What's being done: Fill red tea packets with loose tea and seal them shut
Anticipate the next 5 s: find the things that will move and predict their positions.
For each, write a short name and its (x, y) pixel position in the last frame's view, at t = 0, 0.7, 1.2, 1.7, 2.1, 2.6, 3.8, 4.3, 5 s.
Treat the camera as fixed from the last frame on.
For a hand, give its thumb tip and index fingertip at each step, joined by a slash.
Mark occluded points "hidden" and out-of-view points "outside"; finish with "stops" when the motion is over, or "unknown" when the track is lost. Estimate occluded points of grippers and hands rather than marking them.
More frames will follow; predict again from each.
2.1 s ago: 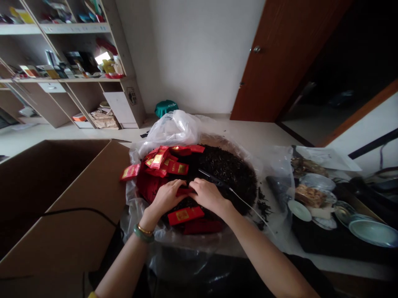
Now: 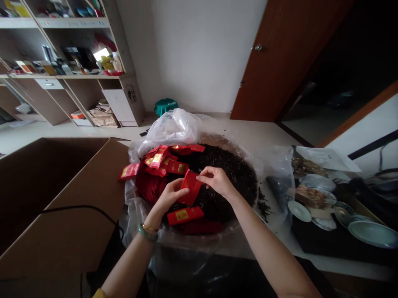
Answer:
red tea packet with gold label: (190, 188) (193, 189) (193, 199) (194, 191) (193, 192) (193, 193) (195, 202) (191, 196) (191, 199)
black corded heat sealer: (204, 173) (204, 173) (204, 173) (204, 173) (204, 173) (204, 173) (204, 173) (208, 177) (203, 181)
left hand: (192, 192)/(192, 184) (200, 193)/(197, 178) (200, 196)/(199, 189) (200, 198)/(196, 189) (200, 196)/(196, 190) (199, 196)/(196, 190) (201, 191)/(199, 189) (197, 189)/(195, 188) (200, 193)/(197, 191)
right hand: (195, 177)/(200, 180) (196, 174)/(194, 171) (192, 178)/(195, 183) (192, 189)/(197, 191) (193, 186)/(199, 191) (195, 185)/(201, 188) (194, 183)/(193, 184) (206, 183)/(206, 171) (201, 190)/(197, 177)

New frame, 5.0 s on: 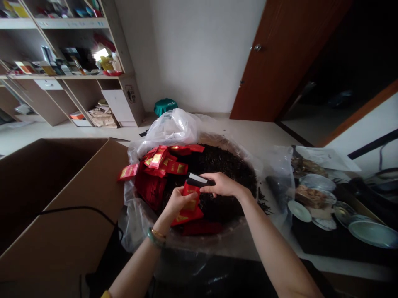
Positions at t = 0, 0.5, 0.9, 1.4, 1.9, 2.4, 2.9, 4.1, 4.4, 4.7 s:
red tea packet with gold label: (190, 199) (193, 202) (193, 204) (192, 203) (191, 197) (191, 197) (191, 195) (177, 195) (164, 192) (169, 187)
black corded heat sealer: (202, 181) (200, 188) (199, 186) (201, 183) (200, 180) (201, 180) (203, 169) (207, 172) (210, 174) (214, 178)
left hand: (199, 193)/(197, 192) (203, 197)/(201, 194) (202, 195)/(199, 195) (202, 193)/(198, 192) (199, 186)/(198, 186) (199, 184)/(197, 185) (194, 177)/(194, 181) (177, 181)/(176, 180) (164, 176)/(163, 173) (160, 172)/(161, 169)
right hand: (200, 190)/(197, 177) (198, 195)/(194, 188) (197, 191)/(195, 190) (198, 189)/(195, 181) (198, 183)/(195, 176) (198, 184)/(195, 176) (199, 177)/(200, 168) (202, 185)/(209, 160) (210, 183)/(210, 162) (193, 208)/(189, 204)

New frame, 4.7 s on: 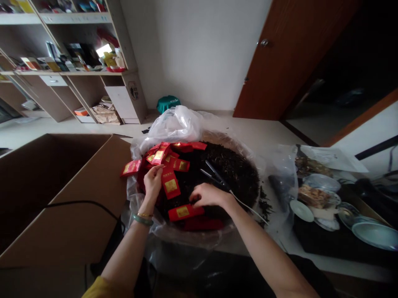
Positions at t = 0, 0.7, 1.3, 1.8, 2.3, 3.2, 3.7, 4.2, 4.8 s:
red tea packet with gold label: (170, 183) (167, 152) (166, 155) stops
red tea packet with gold label: (186, 212) (182, 212) (198, 173) (198, 187) (196, 182) (193, 187) (193, 187) (192, 181) (192, 186)
left hand: (162, 169)/(163, 166) (171, 164)/(156, 155) (196, 174)/(190, 165) (196, 181)/(196, 179) (191, 182)/(188, 178) (193, 181)/(194, 186) (191, 183)/(191, 190) (190, 186)/(188, 172) (192, 188)/(189, 177)
right hand: (194, 204)/(190, 200) (189, 215)/(188, 211) (202, 172)/(199, 170) (201, 174)/(190, 170) (204, 176)/(196, 177) (198, 173)/(191, 166) (195, 177)/(197, 183) (194, 177)/(195, 181) (190, 183)/(188, 189)

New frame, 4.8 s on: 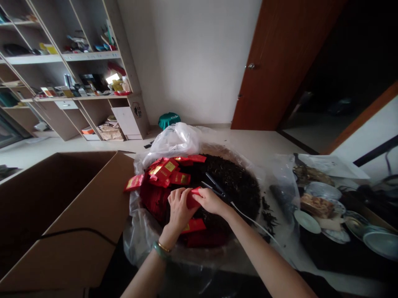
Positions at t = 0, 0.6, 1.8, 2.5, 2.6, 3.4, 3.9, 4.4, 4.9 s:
handful of dark tea leaves: hidden hidden hidden (205, 182) (202, 187) (200, 198) (199, 196) hidden hidden
right hand: (192, 196)/(190, 201) (187, 199)/(187, 205) (196, 219)/(189, 204) (206, 187)/(201, 175) (205, 191)/(197, 180) (204, 197)/(195, 197) (203, 197)/(196, 196) (198, 197)/(190, 186) (192, 202)/(192, 201)

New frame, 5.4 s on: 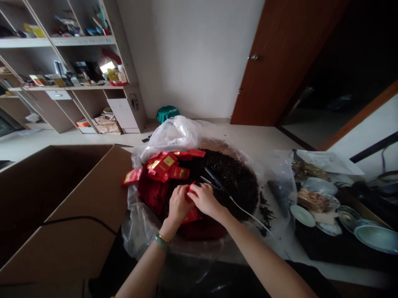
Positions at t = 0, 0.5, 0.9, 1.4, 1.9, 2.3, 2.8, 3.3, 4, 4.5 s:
handful of dark tea leaves: hidden hidden hidden hidden (198, 181) (192, 184) (186, 189) hidden hidden hidden
left hand: (189, 196)/(190, 187) (188, 194)/(182, 186) (189, 195)/(183, 187) (191, 197)/(186, 187) (191, 196)/(186, 185) (192, 195)/(186, 185) (192, 195)/(184, 184) (191, 198)/(185, 188) (180, 193)/(187, 185) (183, 191)/(189, 188)
right hand: (189, 193)/(187, 193) (200, 179)/(195, 180) (199, 200)/(198, 192) (199, 205)/(195, 198) (200, 182)/(197, 176) (198, 182)/(193, 173) (199, 181)/(196, 182) (191, 200)/(188, 195) (192, 207)/(195, 205) (194, 195)/(194, 194)

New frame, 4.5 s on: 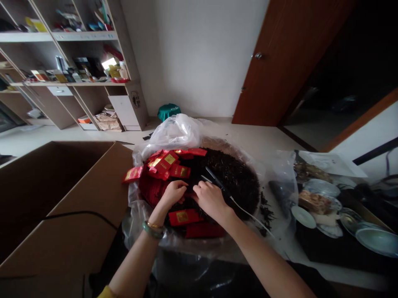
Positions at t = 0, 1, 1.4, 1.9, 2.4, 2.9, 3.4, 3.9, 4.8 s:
black corded heat sealer: (216, 180) (216, 180) (216, 180) (216, 180) (216, 180) (216, 180) (216, 180) (211, 177) (206, 186)
red tea packet with gold label: (190, 195) (189, 191) (194, 190) (196, 188) (195, 200) (194, 204) (193, 202) (190, 201) (186, 195)
left hand: (183, 190)/(189, 187) (195, 193)/(193, 185) (191, 184)/(195, 184) (201, 194)/(194, 177) (192, 187)/(193, 186) (193, 186)/(194, 189) (200, 195)/(197, 194) (199, 195)/(196, 192) (195, 191)/(192, 188)
right hand: (194, 194)/(195, 192) (195, 191)/(195, 191) (198, 185)/(198, 186) (197, 180)/(197, 181) (192, 183)/(197, 187) (192, 185)/(198, 186) (190, 190)/(192, 189) (207, 183)/(209, 169) (207, 193)/(205, 180)

